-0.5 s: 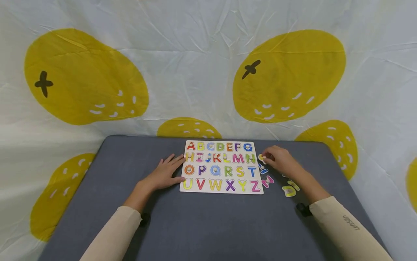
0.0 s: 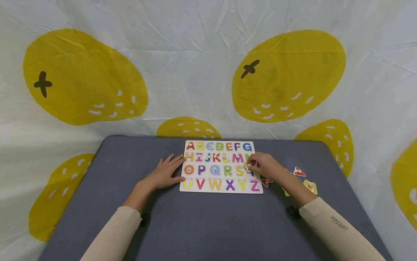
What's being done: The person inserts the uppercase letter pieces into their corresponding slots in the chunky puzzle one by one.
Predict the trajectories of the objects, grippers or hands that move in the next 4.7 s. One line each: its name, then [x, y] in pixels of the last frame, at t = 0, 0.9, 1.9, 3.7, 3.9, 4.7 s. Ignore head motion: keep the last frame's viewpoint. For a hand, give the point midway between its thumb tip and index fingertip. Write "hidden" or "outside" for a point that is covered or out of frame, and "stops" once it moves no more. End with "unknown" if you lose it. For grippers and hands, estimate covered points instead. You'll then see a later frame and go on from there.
yellow letter S piece: [248, 167] [239, 170] stops
blue letter T piece: hidden hidden [263, 169] [251, 170] stops
right hand: [253, 167] [243, 173] [268, 167] [259, 172] [257, 172] [255, 171]

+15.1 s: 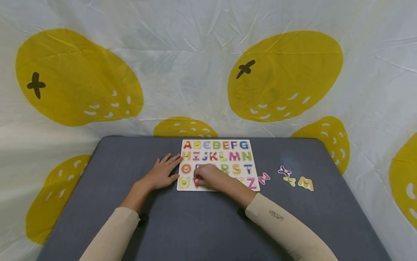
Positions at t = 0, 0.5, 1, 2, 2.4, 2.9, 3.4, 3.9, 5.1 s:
orange-yellow letter W piece: [306, 183] [306, 183] [306, 183] [306, 183] [306, 183] [307, 184] [295, 176] [270, 174] [220, 183]
right hand: [200, 183] [201, 181] [211, 177] [288, 171] [307, 182] [311, 185] [300, 178] [276, 175] [227, 185]

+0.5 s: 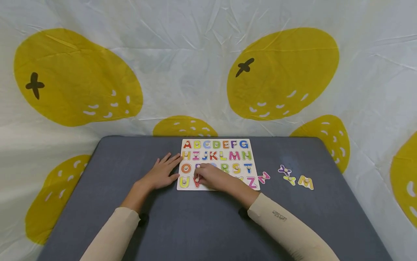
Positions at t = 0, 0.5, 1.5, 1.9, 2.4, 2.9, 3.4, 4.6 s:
orange-yellow letter W piece: [306, 182] [306, 182] [306, 182] [306, 182] [307, 183] [295, 175] [270, 173] [220, 183]
right hand: [201, 180] [211, 176] [288, 170] [307, 180] [311, 184] [300, 177] [276, 174] [227, 184]

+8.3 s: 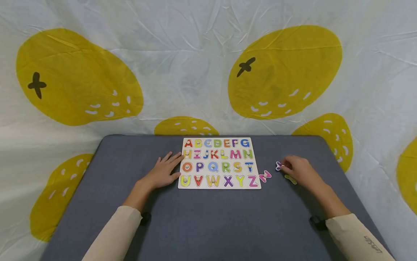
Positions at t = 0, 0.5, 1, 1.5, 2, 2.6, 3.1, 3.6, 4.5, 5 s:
purple letter X piece: [280, 167] [261, 170] [243, 175] [229, 181] stops
yellow-green letter Y piece: [291, 179] [291, 179] [291, 179] [291, 179] [291, 179] [291, 179] [291, 179] [291, 179] [287, 177] [268, 174]
right hand: [286, 169] [267, 170] [247, 175] [233, 179] [231, 182] [236, 177] [260, 171] [290, 173] [290, 177] [271, 173]

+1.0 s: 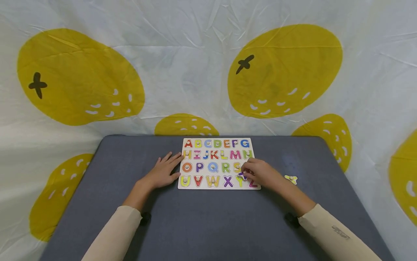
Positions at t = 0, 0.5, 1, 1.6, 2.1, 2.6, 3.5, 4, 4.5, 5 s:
purple letter X piece: [243, 175] [229, 181] stops
yellow-green letter Y piece: [292, 179] [292, 179] [292, 179] [292, 179] [292, 179] [292, 179] [287, 177] [268, 174] [248, 178] [240, 181]
right hand: [247, 175] [232, 179] [231, 182] [236, 178] [260, 171] [290, 173] [290, 177] [271, 173] [251, 179] [244, 183]

